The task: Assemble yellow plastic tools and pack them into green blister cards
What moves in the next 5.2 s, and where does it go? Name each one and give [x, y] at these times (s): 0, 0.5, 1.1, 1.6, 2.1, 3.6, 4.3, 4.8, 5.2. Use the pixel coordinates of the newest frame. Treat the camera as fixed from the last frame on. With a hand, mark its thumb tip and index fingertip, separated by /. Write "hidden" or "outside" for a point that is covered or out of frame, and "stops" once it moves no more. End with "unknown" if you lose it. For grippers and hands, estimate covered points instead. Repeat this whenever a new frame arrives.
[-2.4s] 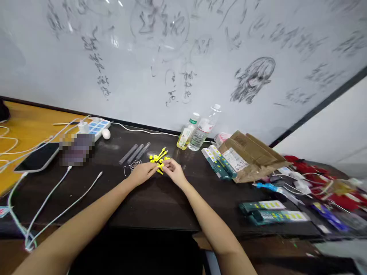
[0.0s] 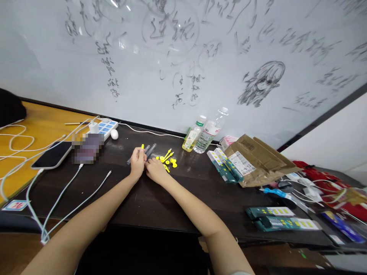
yellow plastic plunger rod: [142, 150] [144, 149] [144, 149] [143, 150] [161, 166] [159, 163] [160, 164] [159, 164] [162, 165]
left hand: [143, 149]/[144, 152] [145, 150]/[146, 153] [145, 150]/[146, 153] [143, 150]/[145, 152] [166, 174]/[163, 169] [162, 164]/[158, 169] [165, 167]/[162, 171] [163, 167]/[159, 172] [162, 165]/[164, 165]
right hand: [147, 170]/[146, 167] [150, 172]/[146, 167] [151, 174]/[148, 167] [150, 174]/[145, 170] [168, 167]/[169, 166] [162, 169]/[162, 173] [165, 166]/[166, 169] stops

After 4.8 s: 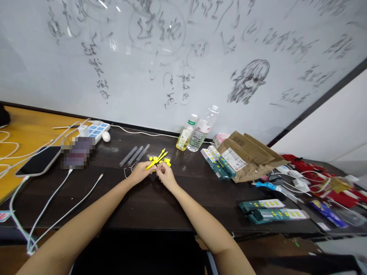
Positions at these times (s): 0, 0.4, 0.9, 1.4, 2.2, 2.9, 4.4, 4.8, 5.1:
yellow plastic plunger rod: [151, 164] [155, 165] [155, 167] [153, 167] [154, 168] [151, 171] stops
left hand: [156, 167]/[152, 173] [154, 165]/[157, 165] [155, 168]/[154, 172] [155, 168]/[154, 171] [154, 169]/[157, 167] [155, 173]/[154, 172] [155, 173]/[148, 177] stops

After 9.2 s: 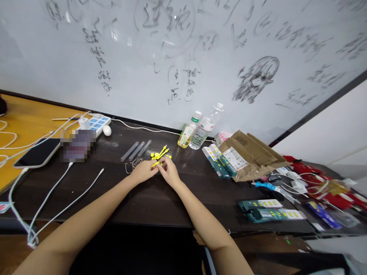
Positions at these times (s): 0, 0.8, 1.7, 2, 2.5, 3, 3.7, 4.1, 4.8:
yellow plastic plunger rod: [155, 163] [159, 168] [155, 164] [153, 163] [153, 163] [154, 158] [151, 160] [149, 163] [148, 165]
thin bent metal wire: hidden hidden hidden hidden [154, 153] [147, 148] [148, 147] [149, 148] [154, 153]
left hand: [158, 167]/[156, 170] [162, 171]/[158, 170] [153, 157]/[153, 160] [151, 155]/[151, 155] [154, 158]/[155, 150] [152, 152]/[153, 150] [151, 151]/[154, 147] [151, 152]/[154, 148] [152, 153]/[155, 154]
right hand: [158, 165]/[159, 164] [161, 166]/[158, 160] [165, 162]/[166, 160] [159, 166]/[157, 164] [156, 163]/[157, 170] [159, 160]/[156, 167] [155, 164]/[150, 169] [152, 169]/[147, 172] [163, 166]/[162, 165]

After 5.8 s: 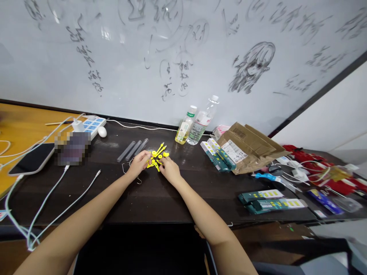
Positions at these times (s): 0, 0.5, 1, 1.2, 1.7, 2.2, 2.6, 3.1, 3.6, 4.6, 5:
yellow plastic plunger rod: [149, 164] [149, 164] [150, 163] [151, 163] [150, 163] [150, 164] [150, 165] [151, 164] [152, 162] [145, 170] [144, 172]
right hand: [162, 165]/[159, 163] [160, 163]/[159, 162] [158, 158]/[159, 159] [158, 157]/[159, 157] [158, 159]/[154, 158] [157, 159]/[157, 160] [154, 161]/[158, 162] [159, 160]/[159, 157] stops

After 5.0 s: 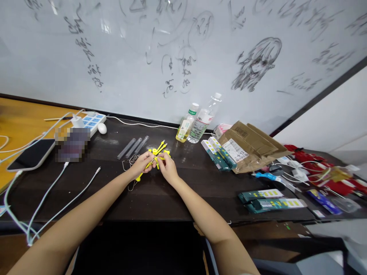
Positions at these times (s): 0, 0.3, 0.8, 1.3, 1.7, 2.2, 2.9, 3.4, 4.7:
yellow plastic plunger rod: [144, 170] [144, 170] [145, 169] [143, 170] [143, 170] [135, 161] [134, 160] [137, 161] [150, 160]
yellow plastic tapered tip: [160, 157] [161, 158] [163, 158] [161, 155] [161, 154] [136, 139] [136, 139] [142, 142] [161, 154]
clear plastic tube: [142, 144] [142, 144] [142, 144] [142, 144] [142, 144] [142, 144] [143, 140] [150, 131] [173, 145]
left hand: [156, 155]/[153, 159] [157, 157]/[154, 159] [156, 156]/[156, 157] [159, 161]/[157, 160] [158, 159]/[157, 161] [138, 143]/[138, 145] [137, 144]/[138, 147] [142, 146]/[143, 149] [155, 154]/[156, 159]
right hand: [158, 159]/[157, 159] [159, 159]/[158, 158] [159, 157]/[160, 158] [161, 155]/[164, 151] [161, 155]/[163, 150] [154, 163]/[152, 163] [137, 149]/[138, 147] [155, 137]/[156, 134] [158, 156]/[159, 154]

